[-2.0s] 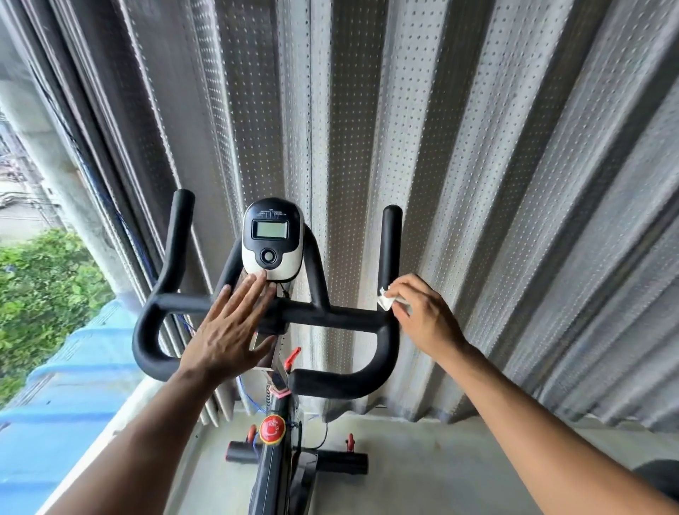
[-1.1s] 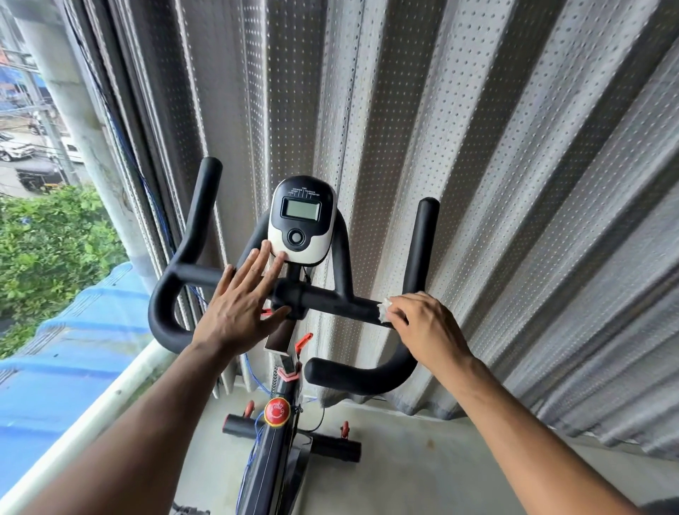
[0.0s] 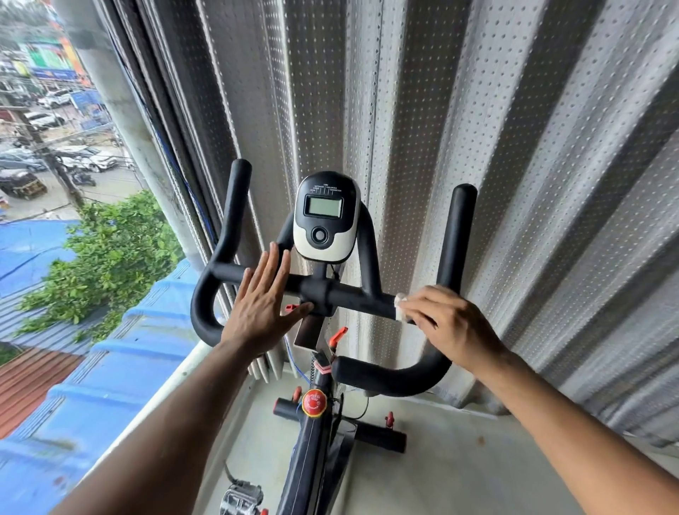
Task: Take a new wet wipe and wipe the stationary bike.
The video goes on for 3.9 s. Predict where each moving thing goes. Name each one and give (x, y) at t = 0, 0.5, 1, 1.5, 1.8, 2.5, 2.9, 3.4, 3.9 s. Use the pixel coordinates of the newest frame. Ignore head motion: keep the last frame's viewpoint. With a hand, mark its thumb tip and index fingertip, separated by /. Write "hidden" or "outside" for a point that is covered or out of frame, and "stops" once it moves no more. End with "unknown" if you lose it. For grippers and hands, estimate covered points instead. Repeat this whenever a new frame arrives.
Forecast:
white wet wipe: (401, 308) (424, 315) (331, 290) (331, 280) (340, 294) (329, 296) (391, 312) (400, 313) (407, 313)
left hand: (311, 304)/(285, 249) (310, 302)/(282, 247) (290, 301)/(271, 249) (287, 297)/(268, 249) stops
right hand: (410, 313)/(404, 303) (429, 319)/(425, 310) (340, 294)/(332, 289) (340, 299)/(331, 289) (346, 296)/(340, 289) (336, 293)/(325, 286) (409, 323)/(396, 318) (355, 301)/(352, 313) (412, 315)/(409, 306)

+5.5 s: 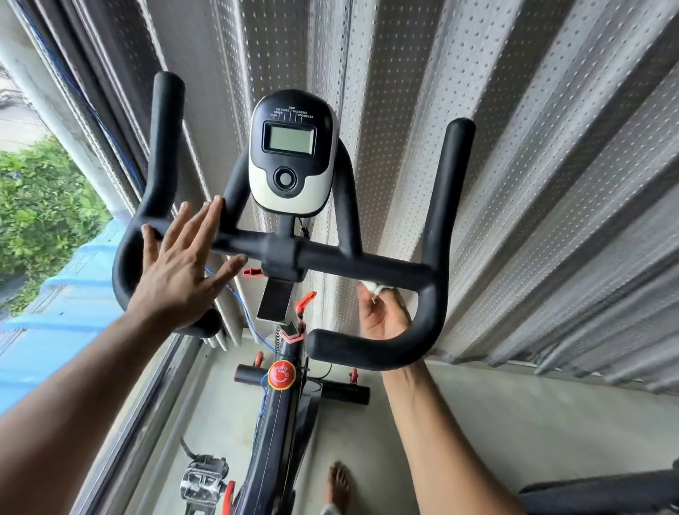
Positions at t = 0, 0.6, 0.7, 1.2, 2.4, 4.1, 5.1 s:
white wet wipe: (375, 288) (351, 283) (344, 282) (320, 279) (366, 241) (333, 285) (338, 235)
right hand: (364, 283)/(368, 275) (361, 281)/(355, 266) unknown

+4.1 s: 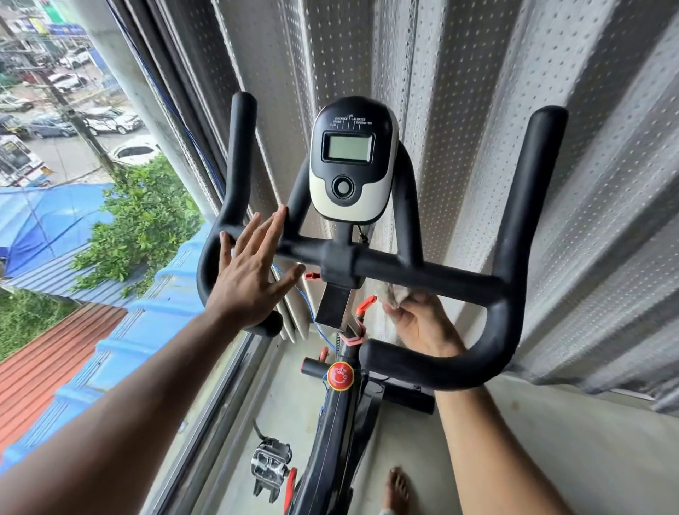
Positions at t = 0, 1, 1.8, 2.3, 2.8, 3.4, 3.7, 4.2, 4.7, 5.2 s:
white wet wipe: (390, 294) (397, 242) (402, 218) (406, 145) (433, 215) (420, 204) (421, 207) (424, 213) (426, 219) (406, 139)
right hand: (385, 295)/(386, 284) (411, 250)/(403, 244) (410, 228)/(406, 220) (415, 149)/(410, 145) (434, 219)/(432, 211) (404, 219)/(388, 211) (395, 185)/(385, 185) (386, 164)/(379, 166) (424, 229)/(417, 226) (408, 139)/(405, 136)

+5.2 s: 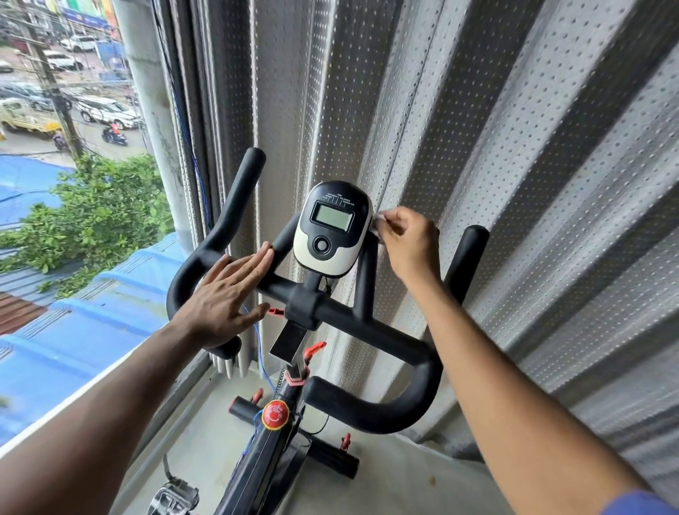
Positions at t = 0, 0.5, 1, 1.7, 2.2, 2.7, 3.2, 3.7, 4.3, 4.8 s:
white wet wipe: (378, 221) (386, 276) (298, 201) (303, 198) (257, 270) (280, 234) (289, 213) (254, 275) (306, 309) (305, 311)
left hand: (268, 305)/(269, 250) (252, 300)/(237, 252) (233, 291)/(211, 249) (230, 291)/(211, 251) (228, 291)/(210, 250) (229, 291)/(211, 251) (229, 291)/(210, 250) (231, 292)/(212, 249) stops
right hand: (378, 222)/(377, 219) (389, 269)/(387, 264) (303, 194)/(296, 198) (310, 201)/(305, 204) (255, 258)/(252, 268) (277, 233)/(272, 229) (292, 202)/(286, 207) (263, 258)/(256, 266) (319, 301)/(306, 305) (316, 314)/(318, 328)

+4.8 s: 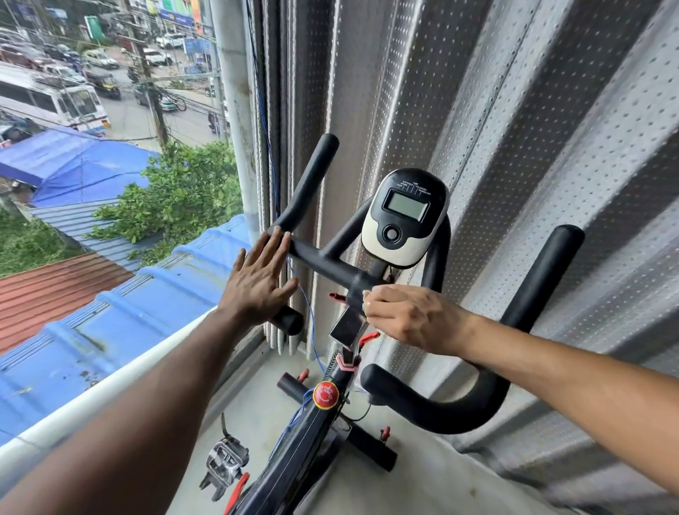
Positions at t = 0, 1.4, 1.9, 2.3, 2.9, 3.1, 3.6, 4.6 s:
white wet wipe: (367, 298) (339, 338) (335, 359) (343, 312) (320, 228) (320, 239) (319, 270) (297, 257)
left hand: (297, 277)/(286, 232) (294, 278)/(285, 234) (294, 278)/(282, 235) (284, 315)/(260, 282) (284, 250)/(263, 227) (272, 255)/(257, 229) (270, 277)/(250, 248) (267, 283)/(245, 257)
right hand: (379, 303)/(379, 317) (358, 327)/(346, 337) (339, 349)/(338, 348) (355, 307)/(343, 302) (323, 219)/(311, 221) (336, 257)/(325, 266) (340, 261)/(329, 269) (301, 248)/(297, 255)

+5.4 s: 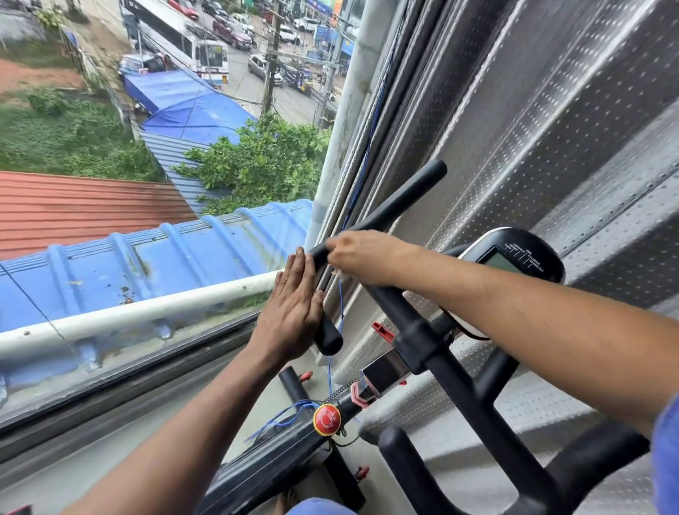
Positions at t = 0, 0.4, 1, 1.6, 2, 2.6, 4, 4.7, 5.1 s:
white wet wipe: (391, 208) (408, 173) (410, 194) (407, 199) (368, 229) (343, 236) (451, 177) (434, 192) (395, 227)
left hand: (320, 291)/(309, 254) (337, 269)/(325, 231) (365, 252)/(349, 218) (360, 253)/(341, 222) (347, 259)/(327, 228) (357, 265)/(322, 223) (367, 260)/(348, 218) (365, 259)/(346, 219) (365, 260)/(342, 219)
right hand: (344, 260)/(341, 262) (414, 172)/(402, 164) (423, 174)/(415, 183) (416, 192)/(407, 199) (380, 226)/(376, 235) (352, 234)/(350, 239) (441, 188)/(449, 175) (427, 193)/(438, 189) (386, 230)/(398, 223)

